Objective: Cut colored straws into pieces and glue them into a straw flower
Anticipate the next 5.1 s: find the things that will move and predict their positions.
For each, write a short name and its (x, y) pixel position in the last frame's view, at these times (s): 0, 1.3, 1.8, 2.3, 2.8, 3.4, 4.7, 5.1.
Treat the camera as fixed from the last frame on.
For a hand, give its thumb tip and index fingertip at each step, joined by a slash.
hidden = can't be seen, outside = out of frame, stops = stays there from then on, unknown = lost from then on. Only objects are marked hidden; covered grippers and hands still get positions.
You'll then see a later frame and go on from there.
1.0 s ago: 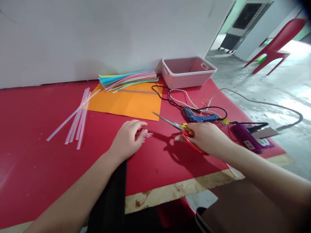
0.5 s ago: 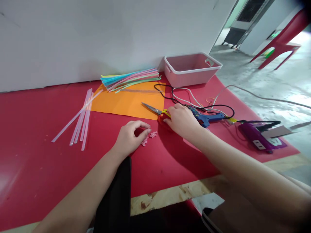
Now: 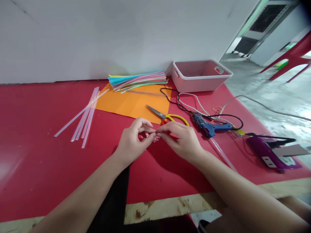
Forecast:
small pink straw piece: (155, 131) (157, 137) (157, 138) (159, 137) (160, 137) (161, 137) (160, 134) (159, 138)
left hand: (156, 134)/(151, 129) (156, 139)/(147, 139) (158, 140)/(148, 138) (157, 139)/(150, 138) (159, 140)/(151, 140) (159, 141)/(150, 139) (158, 136)/(151, 131) (158, 141)/(154, 134)
right hand: (161, 134)/(159, 133) (162, 137)/(159, 138) (163, 138)/(160, 141) (163, 136)/(162, 138) (160, 133)/(163, 138) (166, 128)/(164, 131) (166, 138)/(162, 134) (165, 140)/(160, 140)

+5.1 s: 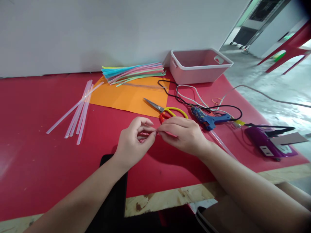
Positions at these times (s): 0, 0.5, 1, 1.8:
right hand: (163, 133)/(158, 133) (162, 135)/(160, 139) (164, 133)/(162, 133) (163, 134)/(159, 132)

